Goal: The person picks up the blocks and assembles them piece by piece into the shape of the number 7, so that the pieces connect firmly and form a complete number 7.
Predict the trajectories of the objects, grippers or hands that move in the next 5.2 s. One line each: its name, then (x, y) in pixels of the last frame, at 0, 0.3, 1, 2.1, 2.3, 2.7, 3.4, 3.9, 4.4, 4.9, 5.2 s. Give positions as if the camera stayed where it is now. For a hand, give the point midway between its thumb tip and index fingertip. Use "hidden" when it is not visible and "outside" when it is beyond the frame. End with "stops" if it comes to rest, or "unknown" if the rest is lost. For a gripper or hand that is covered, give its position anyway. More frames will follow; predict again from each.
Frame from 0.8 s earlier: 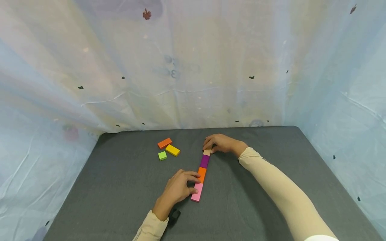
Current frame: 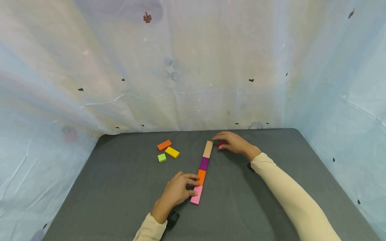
small red cube block: (223, 143) (223, 145) (222, 147) (219, 141) (218, 140) (215, 138) (211, 137) stops
right hand: (213, 145) (220, 146) (219, 146) (217, 142) (216, 141) (212, 139) (209, 138) stops

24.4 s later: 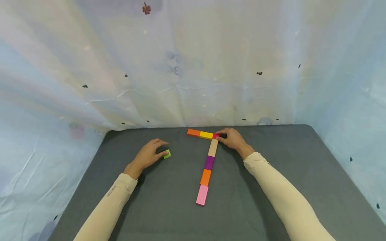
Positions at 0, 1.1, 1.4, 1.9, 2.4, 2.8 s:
small lime green cube block: (167, 154) (166, 154) (168, 155) (168, 153) (169, 147) (172, 142)
left hand: (166, 150) (166, 156) (167, 156) (168, 156) (168, 149) (170, 143)

